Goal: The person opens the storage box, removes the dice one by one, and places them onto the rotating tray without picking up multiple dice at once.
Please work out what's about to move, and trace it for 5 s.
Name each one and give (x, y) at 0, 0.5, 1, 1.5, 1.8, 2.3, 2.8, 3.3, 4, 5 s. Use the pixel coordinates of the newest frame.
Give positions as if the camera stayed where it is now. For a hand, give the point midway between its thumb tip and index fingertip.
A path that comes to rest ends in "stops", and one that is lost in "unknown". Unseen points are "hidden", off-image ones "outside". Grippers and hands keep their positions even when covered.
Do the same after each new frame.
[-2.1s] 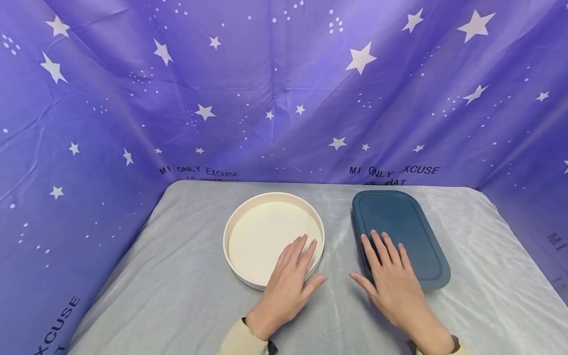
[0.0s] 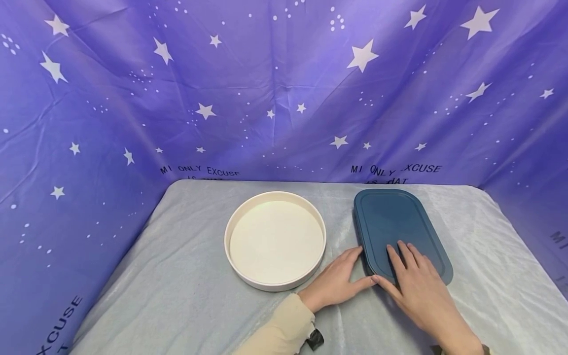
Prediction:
dark teal box lid: (402, 236) (403, 236) (402, 235) (402, 235) (402, 234) (403, 230) (407, 227) (415, 222) (429, 219) (449, 217)
right hand: (386, 263) (386, 266) (386, 266) (385, 265) (388, 265) (394, 260) (406, 251) (425, 245) (455, 236) (488, 244)

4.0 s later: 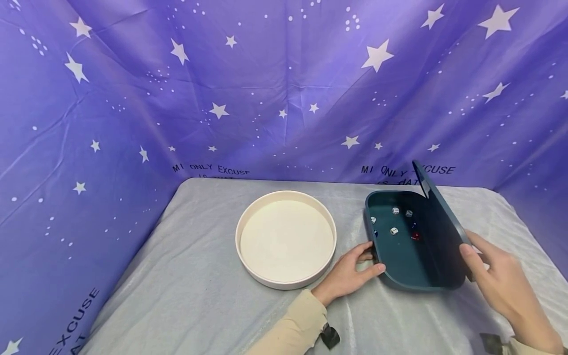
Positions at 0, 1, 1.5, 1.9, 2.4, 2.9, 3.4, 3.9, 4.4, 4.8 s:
dark teal box lid: (443, 221) (464, 219) (470, 218) (472, 224) (473, 230) (480, 231) (486, 234) (491, 238) (491, 241) (479, 250)
right hand: (470, 238) (505, 247) (520, 256) unknown

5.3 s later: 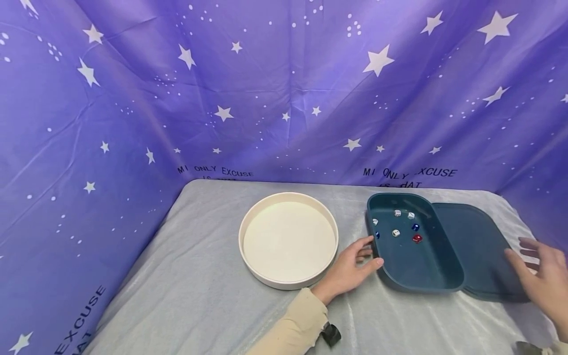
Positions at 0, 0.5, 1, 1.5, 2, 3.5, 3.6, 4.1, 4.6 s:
left hand: (383, 249) (380, 241) (361, 227) (332, 221) (296, 216) (239, 226) (240, 228) (245, 234) (245, 235)
right hand: (520, 243) (502, 233) (477, 223) (451, 216) (426, 213) (385, 216) (384, 217) (380, 221) (379, 221)

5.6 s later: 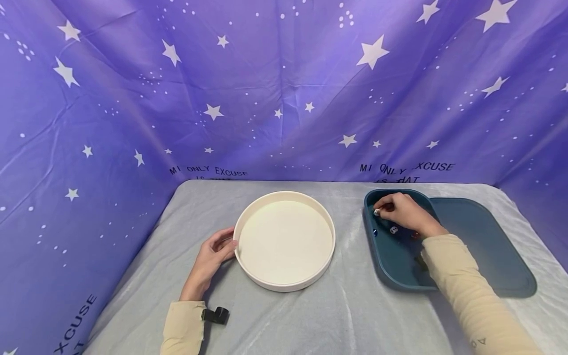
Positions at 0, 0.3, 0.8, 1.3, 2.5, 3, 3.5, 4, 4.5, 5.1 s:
clear die: (376, 213) (379, 203) (367, 198) (339, 200) (303, 225) stops
right hand: (382, 212) (385, 204) (372, 198) (343, 200) (308, 226) (306, 226) (321, 217) (339, 213) (357, 212) (374, 216)

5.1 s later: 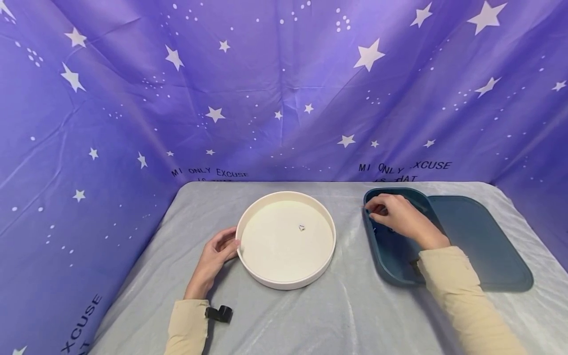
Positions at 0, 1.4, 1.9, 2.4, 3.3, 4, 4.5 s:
blue die: hidden (375, 228) (375, 227) (377, 215) (364, 206) (342, 207) (336, 208)
right hand: (373, 214) (378, 230) (379, 229) (383, 218) (369, 207) (347, 209) (340, 210)

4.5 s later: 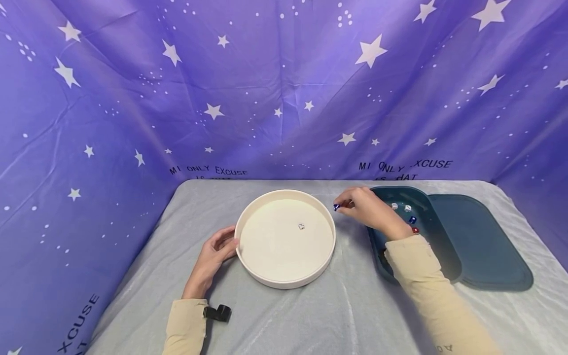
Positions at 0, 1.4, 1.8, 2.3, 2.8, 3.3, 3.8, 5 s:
blue die: (336, 207) (312, 221) (311, 226) stops
right hand: (341, 209) (316, 222) (315, 221) (326, 215) (344, 210) (362, 209) (376, 213) (395, 229)

